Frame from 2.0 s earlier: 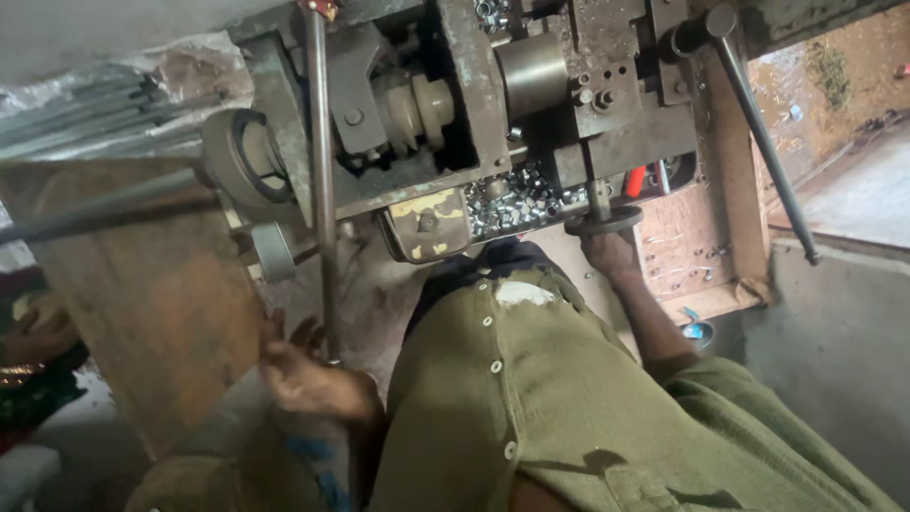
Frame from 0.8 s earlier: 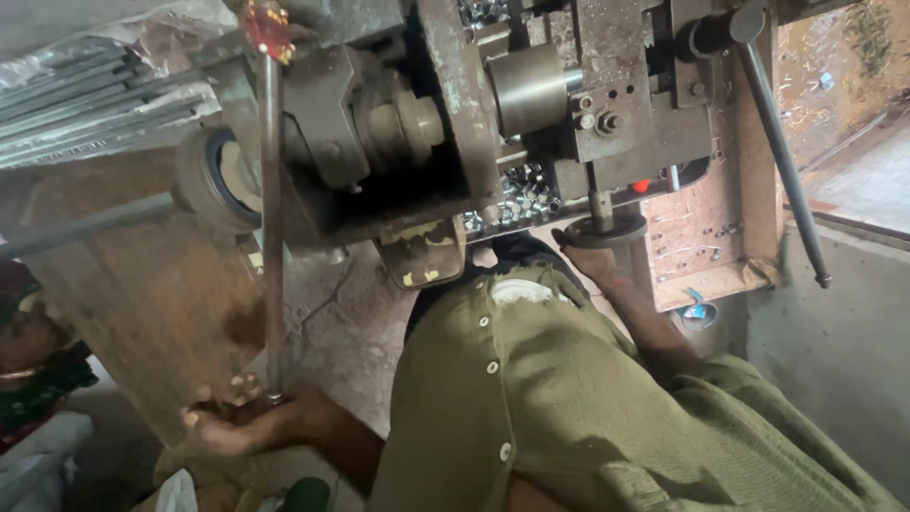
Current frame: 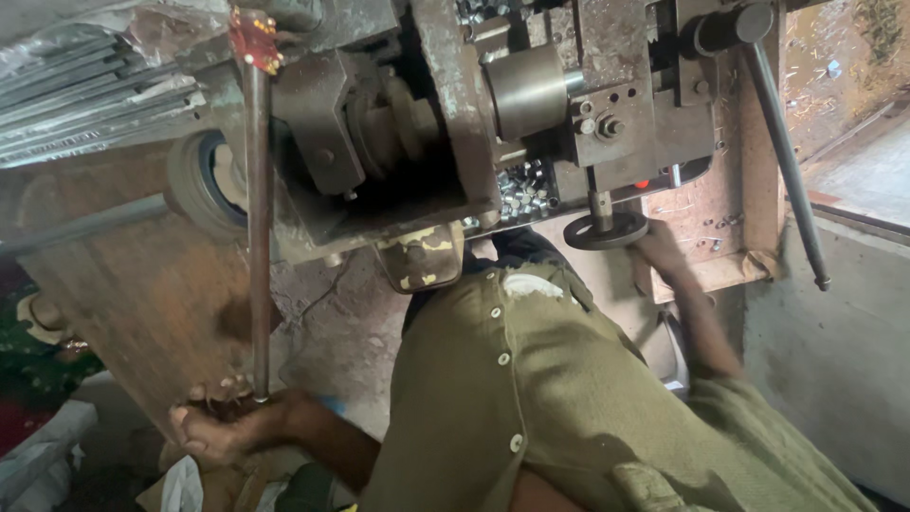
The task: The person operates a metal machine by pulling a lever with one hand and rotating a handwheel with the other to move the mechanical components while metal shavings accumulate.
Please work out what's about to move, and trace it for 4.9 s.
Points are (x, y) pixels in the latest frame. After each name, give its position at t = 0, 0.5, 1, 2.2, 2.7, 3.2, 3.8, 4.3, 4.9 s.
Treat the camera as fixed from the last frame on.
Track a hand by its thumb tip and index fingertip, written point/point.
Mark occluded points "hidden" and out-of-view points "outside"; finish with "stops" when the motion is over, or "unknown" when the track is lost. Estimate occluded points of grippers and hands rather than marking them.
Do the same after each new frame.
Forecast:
left hand: (210, 388)/(196, 400) (174, 425)/(214, 402) (198, 416)/(187, 407) (205, 390)/(176, 394) (233, 390)/(191, 411) (214, 389)/(178, 401) (178, 418)/(219, 402) (179, 419)/(227, 399) (245, 397)/(201, 415)
right hand: (623, 234)/(614, 224) (635, 233)/(607, 238) (650, 232)/(610, 261) (586, 256)/(582, 269) (571, 260)/(573, 258) (601, 266)/(601, 251) (650, 233)/(618, 231) (667, 229)/(630, 264) (566, 256)/(572, 249)

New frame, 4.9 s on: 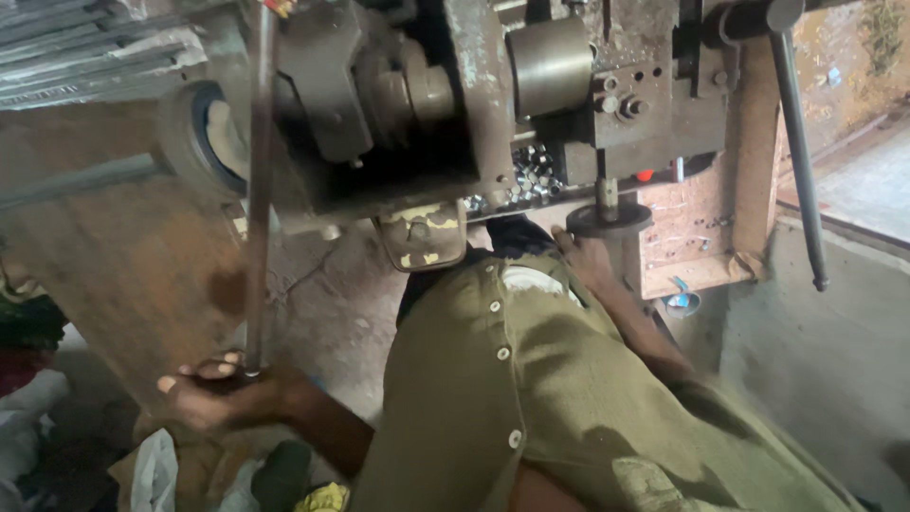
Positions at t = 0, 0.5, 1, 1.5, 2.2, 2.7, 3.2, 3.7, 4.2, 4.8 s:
left hand: (233, 365)/(185, 382) (240, 351)/(182, 383) (161, 388)/(193, 365) (201, 368)/(174, 375) (163, 377)/(202, 364) (203, 366)/(162, 390) (234, 351)/(182, 383) (159, 396)/(206, 375) (155, 401)/(205, 377) (152, 396)/(187, 370)
right hand: (568, 234)/(572, 227) (581, 224)/(583, 218) (627, 230)/(618, 223) (651, 208)/(617, 211) (666, 202)/(629, 243) (559, 225)/(564, 218) (594, 221)/(595, 220) (629, 224)/(619, 213) (658, 208)/(620, 206) (650, 214)/(617, 243)

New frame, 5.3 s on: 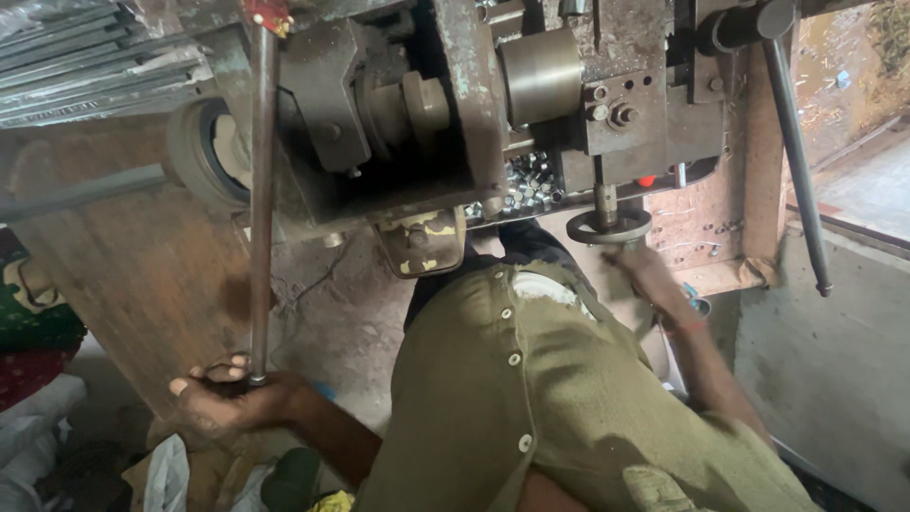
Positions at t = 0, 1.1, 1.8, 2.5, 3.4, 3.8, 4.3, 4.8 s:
left hand: (198, 378)/(205, 375) (193, 391)/(175, 372) (217, 363)/(167, 378) (251, 361)/(194, 386) (214, 370)/(173, 381) (193, 386)/(175, 372) (173, 398)/(210, 374) (258, 368)/(215, 394)
right hand: (616, 249)/(609, 257) (650, 221)/(615, 237) (637, 229)/(614, 250) (594, 229)/(597, 221) (655, 222)/(623, 217) (669, 214)/(626, 236) (560, 235)/(572, 230) (590, 233)/(592, 233)

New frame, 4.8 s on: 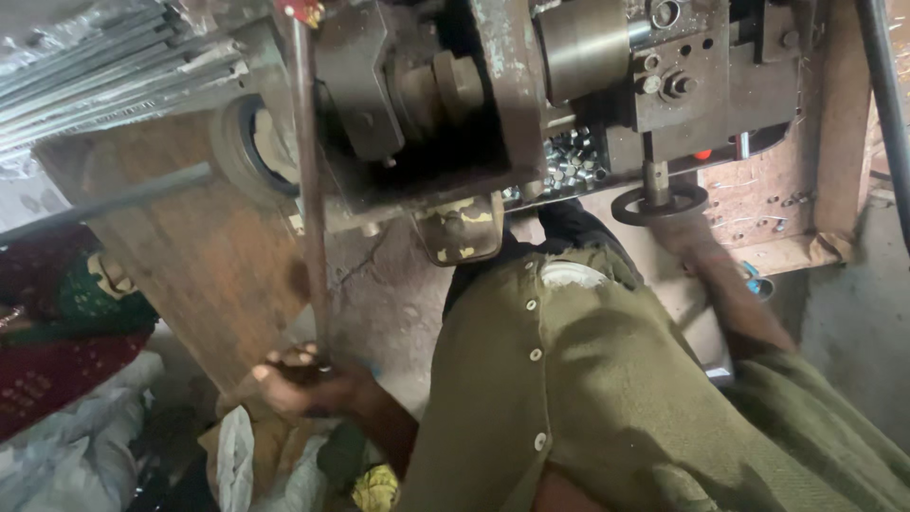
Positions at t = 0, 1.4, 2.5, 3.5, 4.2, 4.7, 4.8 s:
left hand: (305, 349)/(268, 371) (228, 375)/(256, 361) (297, 346)/(256, 370) (227, 370)/(253, 352) (235, 374)/(272, 354) (266, 349)/(228, 356) (292, 347)/(254, 373)
right hand: (642, 209)/(645, 209) (733, 194)/(687, 234) (651, 210)/(637, 202) (729, 190)/(679, 188) (683, 206)/(658, 228) (640, 240)/(636, 246) (615, 223)/(624, 217)

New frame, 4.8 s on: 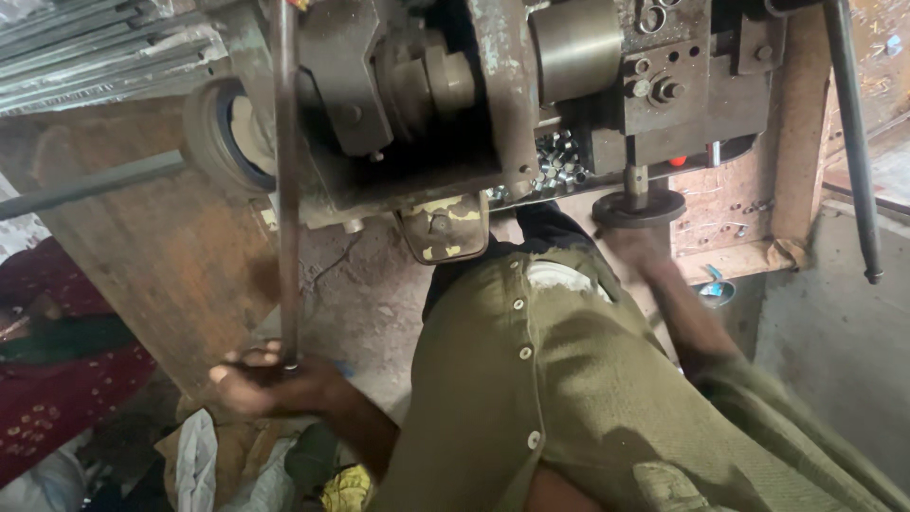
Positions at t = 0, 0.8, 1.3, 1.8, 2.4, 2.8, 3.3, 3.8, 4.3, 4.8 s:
left hand: (272, 349)/(231, 376) (198, 373)/(236, 367) (197, 371)/(240, 366) (235, 355)/(206, 360) (247, 350)/(208, 365) (198, 374)/(232, 362) (198, 372)/(228, 361) (197, 375)/(231, 361) (203, 370)/(235, 362) (227, 368)/(210, 357)
right hand: (595, 225)/(602, 219) (611, 233)/(609, 230) (706, 200)/(657, 207) (676, 203)/(651, 206) (595, 242)/(596, 245) (590, 232)/(595, 230) (625, 218)/(620, 229) (708, 198)/(657, 214) (615, 216)/(619, 220) (589, 241)/(599, 239)

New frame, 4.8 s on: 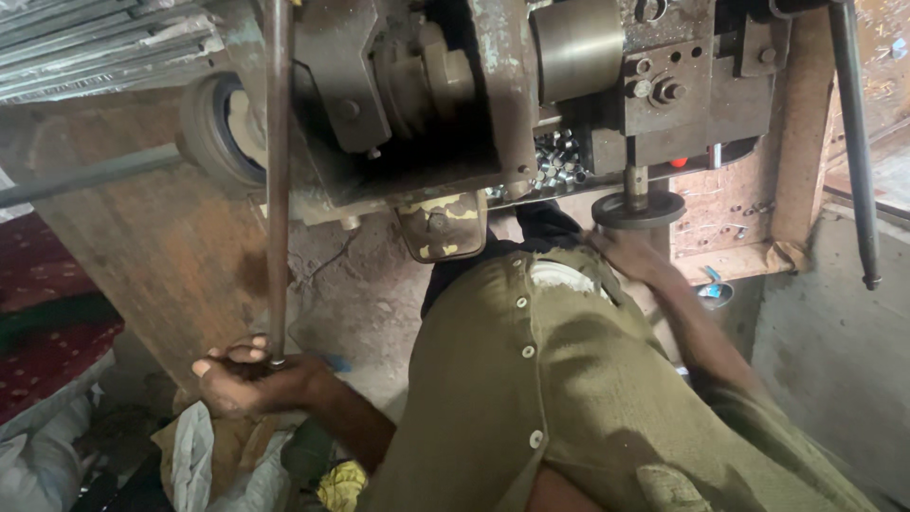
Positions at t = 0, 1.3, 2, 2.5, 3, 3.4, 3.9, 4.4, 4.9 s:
left hand: (224, 361)/(207, 350) (195, 367)/(212, 362) (203, 366)/(220, 350) (194, 374)/(214, 362) (202, 369)/(209, 353) (276, 344)/(231, 379) (215, 351)/(199, 362) (199, 372)/(209, 358) (198, 367)/(207, 357)
right hand: (590, 236)/(601, 235) (704, 199)/(656, 197) (666, 202)/(640, 239) (727, 189)/(657, 194) (650, 223)/(645, 232) (631, 219)/(630, 208) (625, 217)/(627, 205) (696, 201)/(650, 196) (709, 197)/(657, 218)

